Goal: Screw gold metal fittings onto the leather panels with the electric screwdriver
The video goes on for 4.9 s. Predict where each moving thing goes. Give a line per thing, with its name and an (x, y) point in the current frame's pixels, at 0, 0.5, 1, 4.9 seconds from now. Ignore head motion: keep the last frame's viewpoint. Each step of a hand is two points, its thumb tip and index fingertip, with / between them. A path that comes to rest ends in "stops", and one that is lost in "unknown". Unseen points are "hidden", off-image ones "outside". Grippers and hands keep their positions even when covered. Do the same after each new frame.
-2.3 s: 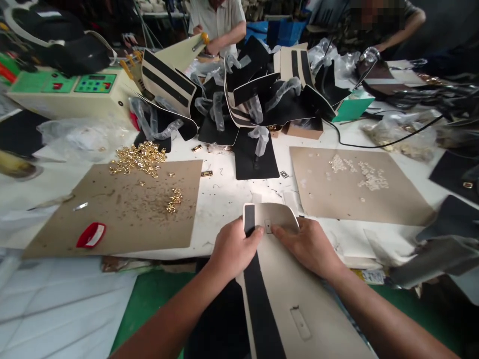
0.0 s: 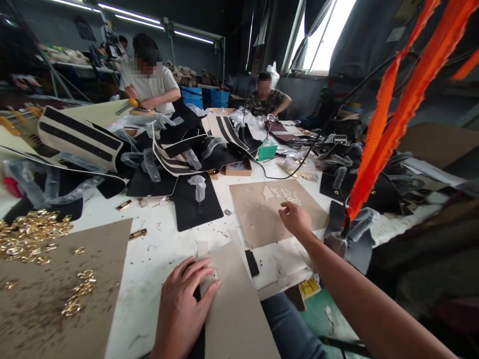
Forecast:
beige and black leather panel: (232, 319) (226, 331) outside outside
grey electric screwdriver: (335, 246) (335, 246) (335, 246) (225, 234)
left hand: (213, 279)/(213, 272) (214, 282)/(214, 274) (220, 288)/(216, 279) (223, 286)/(219, 274)
right hand: (281, 211)/(280, 206) (278, 216)/(277, 216) unknown

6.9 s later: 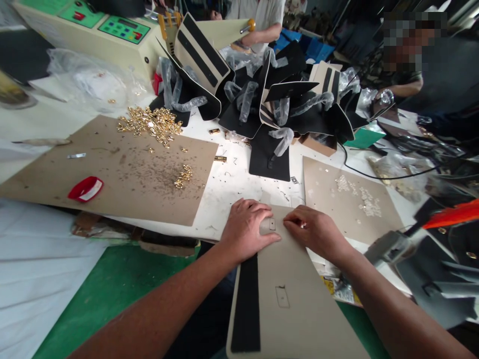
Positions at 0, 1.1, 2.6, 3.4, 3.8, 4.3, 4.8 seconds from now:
grey electric screwdriver: (388, 247) (388, 247) (388, 247) (388, 247) (388, 247) (388, 247) (407, 246)
right hand: (289, 222)/(288, 227) (282, 209)/(281, 213) (279, 219)/(278, 225) (277, 222)/(277, 226) (275, 221)/(276, 224) (391, 275)/(394, 282) (368, 241)/(364, 238)

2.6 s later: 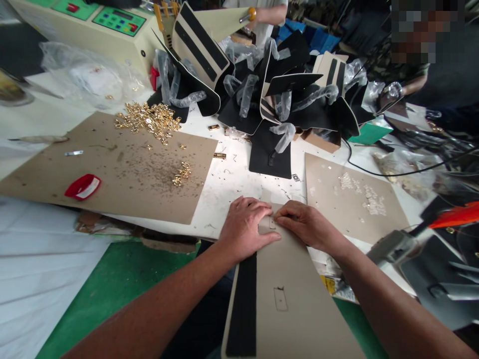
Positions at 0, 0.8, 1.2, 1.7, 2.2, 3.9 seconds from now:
grey electric screwdriver: (388, 248) (388, 248) (388, 248) (388, 248) (415, 251) (313, 180)
right hand: (278, 219)/(278, 225) (277, 221)/(276, 226) (274, 220)/(276, 223) (395, 277)/(398, 284) (371, 242)/(368, 239) (284, 197)/(289, 206)

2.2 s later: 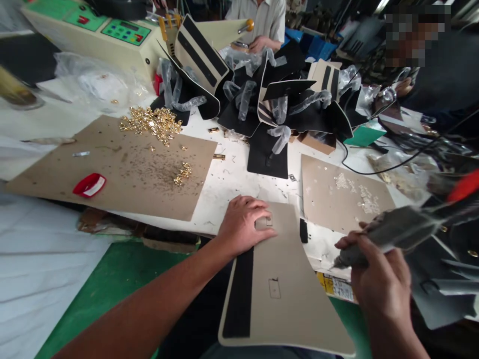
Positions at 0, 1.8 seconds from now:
grey electric screwdriver: (385, 235) (301, 176)
right hand: (357, 234)/(355, 232) (275, 193)/(281, 202)

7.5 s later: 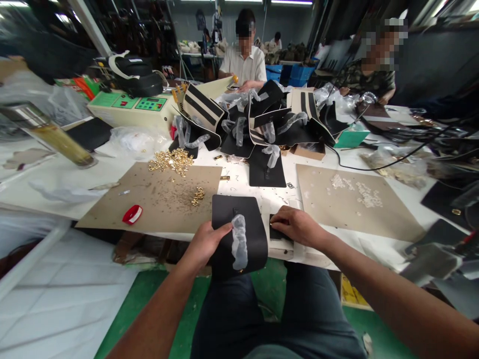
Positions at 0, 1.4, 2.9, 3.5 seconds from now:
beige and black leather panel: (239, 235) (269, 258) (277, 278) (273, 267)
left hand: (234, 222)/(235, 220) (261, 271)/(262, 258) (275, 238)/(275, 242) (271, 217)/(270, 225)
right hand: (274, 224)/(270, 226) (286, 294)/(280, 252) (285, 238)/(281, 238) (282, 219)/(286, 228)

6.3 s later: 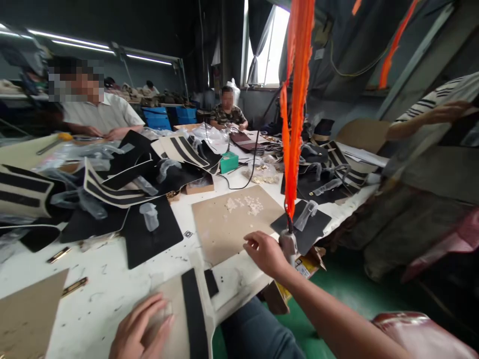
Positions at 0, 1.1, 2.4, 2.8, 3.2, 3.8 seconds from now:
beige and black leather panel: (176, 324) outside outside outside outside outside
left hand: (167, 317)/(164, 304) (174, 332)/(167, 320) (175, 330)/(166, 318) (174, 330)/(167, 315) (173, 330)/(167, 316) (174, 331)/(170, 322)
right hand: (248, 245)/(245, 241) (187, 295)/(194, 298) (168, 317)/(174, 319) (166, 314)/(173, 321) (216, 298)/(221, 286) (271, 263)/(278, 270)

